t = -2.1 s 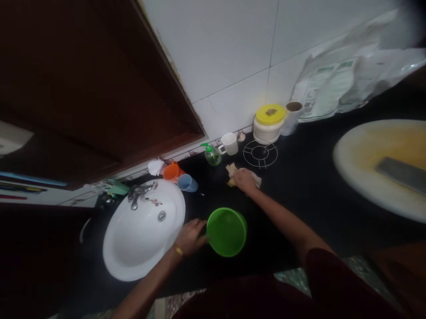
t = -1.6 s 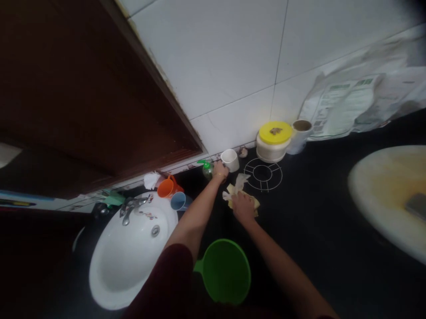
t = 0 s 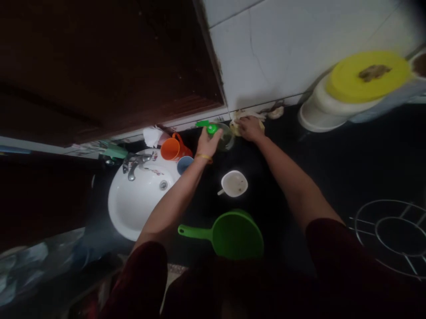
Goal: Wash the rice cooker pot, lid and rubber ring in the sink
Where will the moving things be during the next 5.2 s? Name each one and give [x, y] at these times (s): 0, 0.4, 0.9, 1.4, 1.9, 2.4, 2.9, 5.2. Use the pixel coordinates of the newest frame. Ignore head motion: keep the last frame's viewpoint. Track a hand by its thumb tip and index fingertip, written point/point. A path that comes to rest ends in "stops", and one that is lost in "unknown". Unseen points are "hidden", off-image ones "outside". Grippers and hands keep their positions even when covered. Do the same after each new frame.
yellow and white cleaning cloth: [246, 123] [227, 154] [218, 131] [258, 181] [286, 120] [282, 120] [287, 201] [200, 245]
white mug: [234, 184] [234, 184] [234, 184] [234, 184] [234, 184] [233, 181] [233, 182] [107, 292]
clear soap bottle with green pump: [221, 136] [196, 129] [192, 132] [214, 127] stops
small garlic bulb: [276, 113] [276, 113] [276, 113] [276, 113] [266, 110] [236, 121] stops
left hand: [221, 128]/[215, 124] [192, 119]/[187, 119] [186, 123]/[181, 125] [213, 118]/[205, 116] [217, 156]/[213, 143] [224, 183]/[222, 170] [229, 179]/[228, 172] [101, 297]/[110, 285]
right hand: [237, 125]/[236, 121] [225, 156]/[220, 153] [211, 138]/[208, 131] [267, 182]/[266, 178] [269, 118]/[271, 113] [262, 121]/[261, 113] [281, 199]/[275, 190] [192, 252]/[196, 238]

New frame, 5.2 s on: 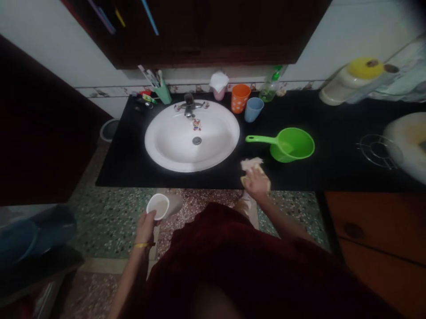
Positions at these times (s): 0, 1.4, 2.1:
yellow and white cleaning cloth: [254, 172] [149, 169] [111, 174]
white mug: [163, 206] [90, 215] [64, 209]
left hand: [157, 210]/[158, 208] [70, 214]/[79, 216] [46, 207]/[56, 208]
right hand: [246, 178]/[246, 170] [146, 178]/[145, 171] [106, 182]/[108, 174]

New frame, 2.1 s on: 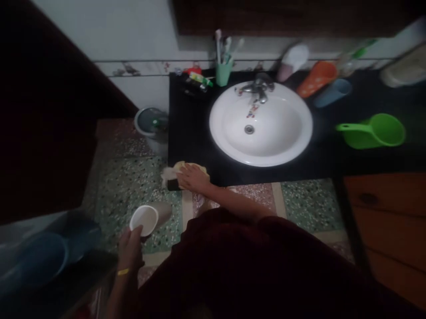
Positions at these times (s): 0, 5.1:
left hand: [142, 220]/[144, 219] [266, 124]/[264, 127]

